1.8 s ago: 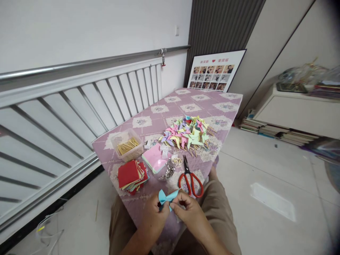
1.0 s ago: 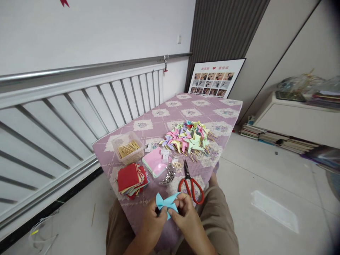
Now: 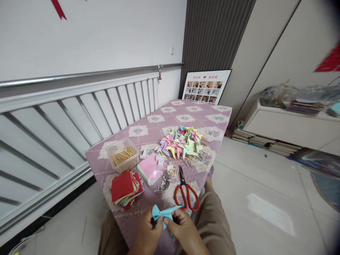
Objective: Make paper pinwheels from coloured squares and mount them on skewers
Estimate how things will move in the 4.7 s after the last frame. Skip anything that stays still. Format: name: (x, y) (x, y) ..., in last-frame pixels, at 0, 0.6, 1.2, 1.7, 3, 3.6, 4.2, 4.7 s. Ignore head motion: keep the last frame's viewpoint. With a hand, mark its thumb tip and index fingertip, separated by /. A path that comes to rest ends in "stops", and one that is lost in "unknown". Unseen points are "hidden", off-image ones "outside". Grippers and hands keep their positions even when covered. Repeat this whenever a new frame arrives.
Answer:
light blue paper pinwheel: (163, 214) (162, 215) (163, 217) (163, 216) (156, 214) (146, 211) (143, 208) (142, 208)
left hand: (160, 216)/(161, 219) (159, 220)/(159, 220) (157, 223)/(159, 221) (158, 223)/(159, 222) (156, 218)/(157, 219) (145, 211)/(145, 211) (144, 206)/(143, 207) (143, 208)/(144, 209)
right hand: (163, 217)/(166, 220) (164, 219)/(165, 222) (162, 222)/(159, 221) (162, 221)/(160, 221) (156, 214)/(159, 219) (156, 208)/(156, 214) (162, 180)/(164, 185) (159, 173)/(161, 177)

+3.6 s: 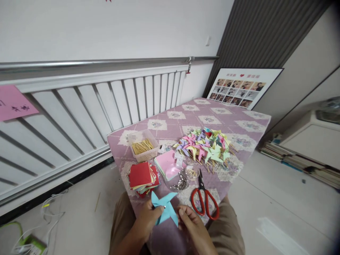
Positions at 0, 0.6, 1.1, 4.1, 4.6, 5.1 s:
light blue paper pinwheel: (165, 207) (159, 202) (159, 203) (163, 207) hidden hidden
wooden skewer: hidden hidden hidden (169, 178) (179, 188) (173, 192)
right hand: (178, 208)/(176, 214) (187, 181)/(188, 187) (183, 173)/(184, 178) (172, 185)/(171, 193) (183, 201)/(181, 206) (179, 204)/(181, 213)

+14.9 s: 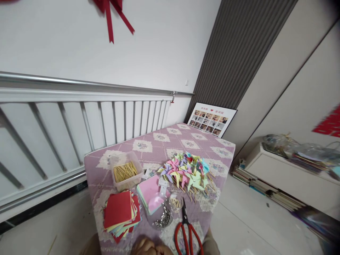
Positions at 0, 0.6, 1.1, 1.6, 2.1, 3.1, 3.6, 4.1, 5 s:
red paper square: (118, 209) (118, 209) (118, 209) (118, 209) (117, 205) (116, 207) (140, 240) (152, 253) (146, 253)

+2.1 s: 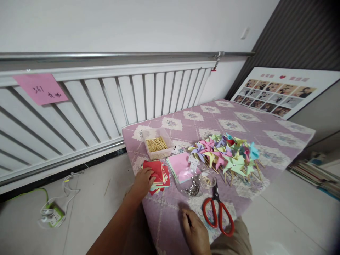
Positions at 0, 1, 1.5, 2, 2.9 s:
red paper square: (153, 171) (154, 172) (177, 202) (189, 216) (181, 213)
left hand: (154, 176)/(155, 173) (149, 169)/(151, 168) (172, 195)/(170, 193) unknown
right hand: (184, 214)/(181, 211) (184, 215)/(180, 212) (201, 209)/(190, 204) (192, 214)/(190, 209) (215, 216)/(218, 206)

